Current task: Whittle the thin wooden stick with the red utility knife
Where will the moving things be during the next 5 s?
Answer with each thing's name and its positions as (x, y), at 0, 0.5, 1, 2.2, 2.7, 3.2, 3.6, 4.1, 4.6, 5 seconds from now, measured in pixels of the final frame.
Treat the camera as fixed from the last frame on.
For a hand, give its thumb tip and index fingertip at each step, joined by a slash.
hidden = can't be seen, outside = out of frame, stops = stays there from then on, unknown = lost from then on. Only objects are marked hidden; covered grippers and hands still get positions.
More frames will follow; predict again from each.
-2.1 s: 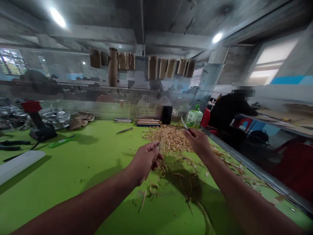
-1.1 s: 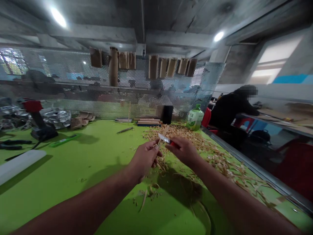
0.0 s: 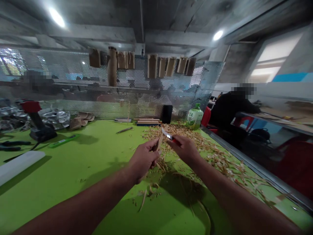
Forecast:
red utility knife: (172, 138) (168, 144) (174, 137) (173, 137) (188, 131) (169, 141) (183, 131) (171, 140) (171, 140) (174, 138)
left hand: (163, 153)/(162, 139) (160, 150)/(163, 145) (163, 152)/(163, 141) (163, 151)/(166, 142) (162, 151)/(166, 147) (160, 149)/(164, 151) (163, 151)/(168, 150) (161, 148)/(166, 152) (161, 149)/(166, 151) (161, 148)/(165, 157)
right hand: (167, 142)/(173, 147) (165, 147)/(172, 150) (171, 138)/(177, 143) (169, 140)/(174, 145) (183, 130)/(189, 138) (165, 145)/(172, 149) (179, 133)/(186, 140) (167, 143)/(173, 147) (167, 143)/(174, 148) (170, 141)/(176, 145)

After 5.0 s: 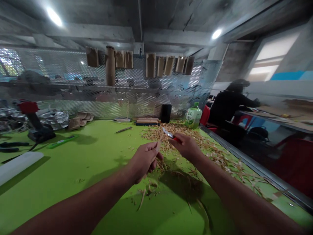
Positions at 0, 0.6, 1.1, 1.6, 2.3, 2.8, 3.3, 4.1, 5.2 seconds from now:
red utility knife: (173, 137) (167, 145) (182, 131) (164, 146) (175, 135) (164, 145) (173, 136) (174, 135) (166, 144)
left hand: (159, 147)/(163, 156) (158, 147)/(162, 153) (164, 152)/(168, 154) (156, 146)/(160, 152) (158, 146)/(161, 153) (155, 146)/(157, 153) (157, 146)/(160, 155) (157, 147)/(161, 153) (159, 147)/(162, 143)
right hand: (169, 140)/(175, 144) (163, 148)/(171, 152) (178, 132)/(185, 139) (161, 151)/(169, 154) (172, 137)/(179, 143) (160, 150)/(167, 152) (170, 139)/(177, 145) (171, 138)/(178, 144) (162, 149)/(170, 153)

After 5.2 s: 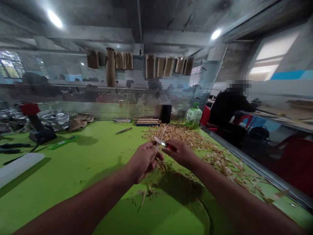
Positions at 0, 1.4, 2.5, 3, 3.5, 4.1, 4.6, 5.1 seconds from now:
red utility knife: (167, 145) (174, 137) (172, 138) (172, 136) (183, 132) (168, 145) (187, 129) (167, 147)
thin wooden stick: (157, 146) (158, 148) (158, 147) (157, 146) (166, 150) (158, 145) (162, 148) (156, 145)
left hand: (159, 148)/(163, 144) (161, 150)/(163, 142) (163, 152)/(165, 142) (161, 150)/(163, 140) (167, 155)/(170, 147) (163, 149)/(164, 151) (165, 152)/(169, 148) (160, 148)/(159, 151)
right hand: (163, 150)/(170, 153) (170, 139)/(177, 144) (167, 142)/(175, 145) (169, 139)/(177, 144) (179, 132)/(185, 140) (164, 148)/(172, 152) (182, 129)/(188, 138) (162, 151)/(172, 154)

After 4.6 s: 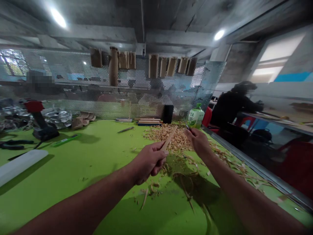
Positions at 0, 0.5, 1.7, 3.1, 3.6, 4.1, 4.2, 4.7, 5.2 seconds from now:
red utility knife: (189, 130) (169, 147) (172, 140) (173, 138) (172, 139) (177, 137) (182, 135) (168, 147) (184, 132)
thin wooden stick: (164, 148) (158, 145) (159, 146) (158, 144) (158, 145) (161, 147) (164, 150) (157, 146) (164, 148)
left hand: (168, 152)/(172, 148) (163, 148)/(162, 150) (164, 147)/(166, 150) (162, 150)/(166, 149) (161, 148)/(163, 150) (165, 153)/(167, 156) (168, 153)/(170, 155) (162, 147)/(165, 145) (167, 152)/(169, 141)
right hand: (184, 130)/(190, 139) (164, 151)/(174, 154) (167, 144)/(173, 148) (173, 138)/(177, 142) (167, 142)/(173, 146) (173, 138)/(180, 145) (178, 135)/(185, 143) (165, 150)/(172, 153) (180, 133)/(187, 141)

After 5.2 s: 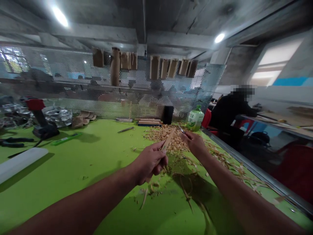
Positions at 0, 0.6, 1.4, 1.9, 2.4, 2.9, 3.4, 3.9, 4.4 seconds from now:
red utility knife: (184, 133) (167, 147) (172, 140) (176, 138) (171, 142) (173, 140) (180, 134) (175, 139) (185, 134)
thin wooden stick: (164, 148) (157, 146) (158, 147) (160, 147) (159, 146) (159, 146) (161, 145) (161, 146) (165, 148)
left hand: (167, 152)/(169, 141) (162, 149)/(162, 150) (163, 149)/(166, 149) (164, 150)/(166, 150) (162, 147)/(164, 146) (163, 149)/(166, 140) (164, 150)/(167, 142) (162, 149)/(166, 140) (165, 152)/(167, 143)
right hand: (180, 133)/(187, 142) (164, 151)/(172, 153) (168, 144)/(177, 149) (172, 140)/(180, 146) (167, 146)/(175, 150) (169, 142)/(177, 147) (178, 134)/(185, 141) (169, 141)/(176, 146) (180, 134)/(188, 142)

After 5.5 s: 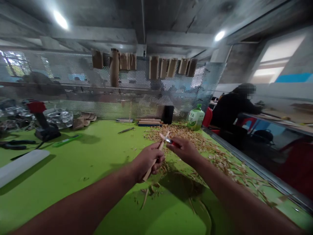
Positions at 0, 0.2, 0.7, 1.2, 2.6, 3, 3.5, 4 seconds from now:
red utility knife: (171, 142) (166, 149) (184, 134) (169, 147) (185, 132) (169, 146) (185, 132) (171, 144)
left hand: (163, 154)/(167, 144) (162, 153)/(165, 146) (167, 158)/(169, 142) (164, 151)/(165, 144) (164, 148)/(168, 149) (162, 148)/(163, 150) (166, 152)/(166, 141) (163, 150)/(166, 145)
right hand: (168, 146)/(174, 150) (163, 152)/(171, 155) (180, 134)/(187, 142) (165, 150)/(174, 154) (181, 133)/(187, 140) (165, 151)/(173, 154) (181, 134)/(187, 140) (168, 147)/(176, 150)

